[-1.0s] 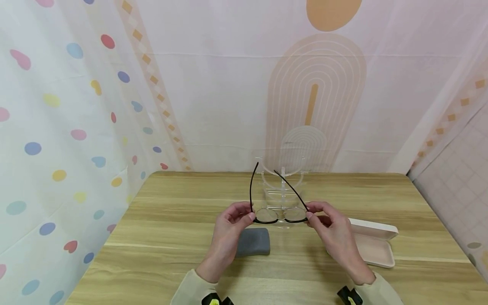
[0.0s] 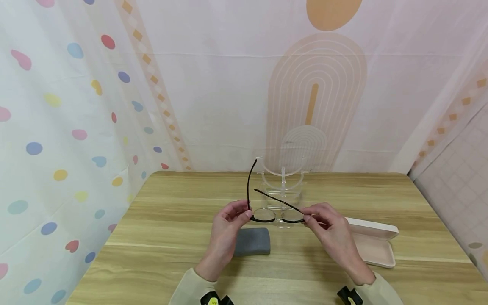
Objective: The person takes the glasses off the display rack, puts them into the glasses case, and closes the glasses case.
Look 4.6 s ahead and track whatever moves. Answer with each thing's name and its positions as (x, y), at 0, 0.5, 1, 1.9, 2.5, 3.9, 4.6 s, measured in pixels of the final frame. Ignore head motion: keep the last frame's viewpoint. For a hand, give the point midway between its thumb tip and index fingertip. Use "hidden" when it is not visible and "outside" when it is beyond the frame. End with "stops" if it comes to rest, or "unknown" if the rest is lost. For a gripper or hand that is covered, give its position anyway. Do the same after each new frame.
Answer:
black-framed glasses: (278, 216) (278, 216) (278, 216) (279, 215) (279, 214) (306, 218) (327, 225)
left hand: (241, 207) (241, 207) (241, 206) (245, 209) (245, 212) (269, 217) (287, 220)
right hand: (290, 213) (290, 214) (290, 216) (292, 213) (291, 214) (322, 218) (344, 223)

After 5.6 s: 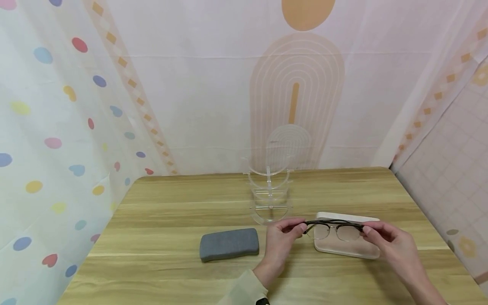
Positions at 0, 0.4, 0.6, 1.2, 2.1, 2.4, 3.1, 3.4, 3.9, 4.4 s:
black-framed glasses: (333, 228) (339, 231) (342, 232) (346, 236) (344, 239) stops
left hand: (294, 221) (299, 222) (301, 224) (306, 229) (307, 233) (300, 224) (307, 215) (309, 217) (309, 223) (309, 230)
right hand: (349, 226) (356, 230) (358, 232) (361, 234) (360, 237) (375, 227) (362, 218) (359, 221) (359, 228) (357, 233)

